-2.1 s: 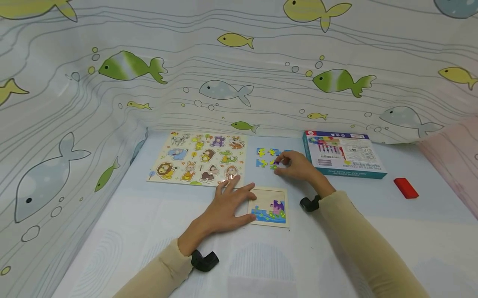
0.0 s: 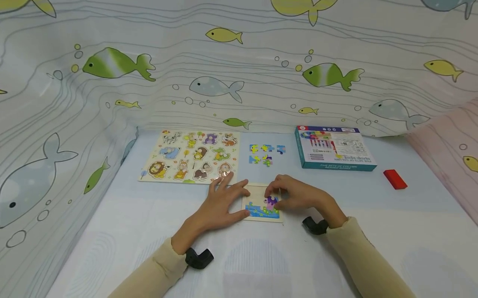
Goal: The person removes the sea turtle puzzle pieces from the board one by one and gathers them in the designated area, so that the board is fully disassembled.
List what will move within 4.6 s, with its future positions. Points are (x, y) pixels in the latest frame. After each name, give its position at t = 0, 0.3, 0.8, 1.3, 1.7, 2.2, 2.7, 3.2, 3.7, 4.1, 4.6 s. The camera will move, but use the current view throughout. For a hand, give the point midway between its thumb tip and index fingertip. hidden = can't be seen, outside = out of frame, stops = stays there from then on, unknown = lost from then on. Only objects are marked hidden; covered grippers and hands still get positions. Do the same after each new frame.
purple and pink puzzle piece: (272, 200) (272, 200) (272, 201) (273, 200) (273, 200) (271, 198) (274, 187) (282, 165) (282, 162) stops
right hand: (266, 204) (266, 204) (265, 204) (265, 205) (265, 204) (264, 201) (268, 189) (277, 168) (278, 164) stops

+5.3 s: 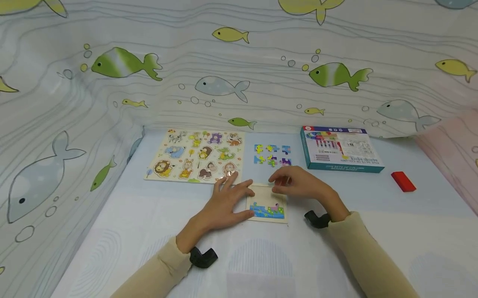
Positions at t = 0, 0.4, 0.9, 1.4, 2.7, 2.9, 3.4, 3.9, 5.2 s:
blue corner puzzle piece: (256, 211) (256, 211) (256, 211) (256, 210) (255, 210) (256, 209) (258, 203) (267, 178) (259, 172)
right hand: (267, 187) (257, 205) (253, 210) (253, 210) (250, 212) (250, 212) (254, 203) (263, 179) (261, 181)

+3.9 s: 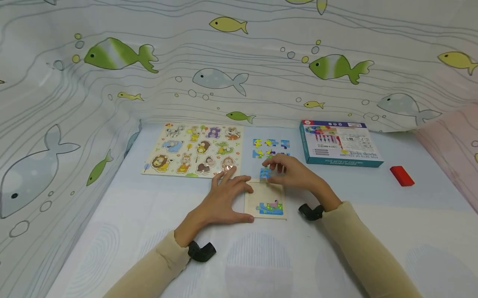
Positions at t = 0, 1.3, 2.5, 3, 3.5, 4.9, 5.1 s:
right hand: (261, 175) (259, 176) (262, 208) (262, 209) (258, 214) (258, 213) (260, 203)

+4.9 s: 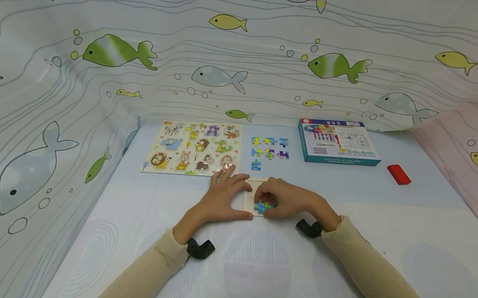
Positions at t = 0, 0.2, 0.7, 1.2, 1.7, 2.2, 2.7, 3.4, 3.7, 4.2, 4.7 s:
blue and green edge puzzle piece: (262, 207) (265, 198) (276, 172) (271, 167) stops
right hand: (256, 211) (258, 201) (270, 174) (265, 170) (265, 169) (267, 168) (265, 168) (267, 194) (269, 199) (270, 203) (269, 209)

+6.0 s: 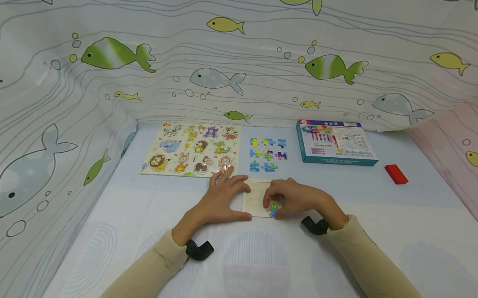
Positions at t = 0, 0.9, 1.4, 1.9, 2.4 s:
pink, green and blue corner puzzle piece: (273, 209) (271, 204) (269, 202) (279, 182) (287, 174)
right hand: (267, 215) (264, 209) (261, 204) (273, 184) (282, 176)

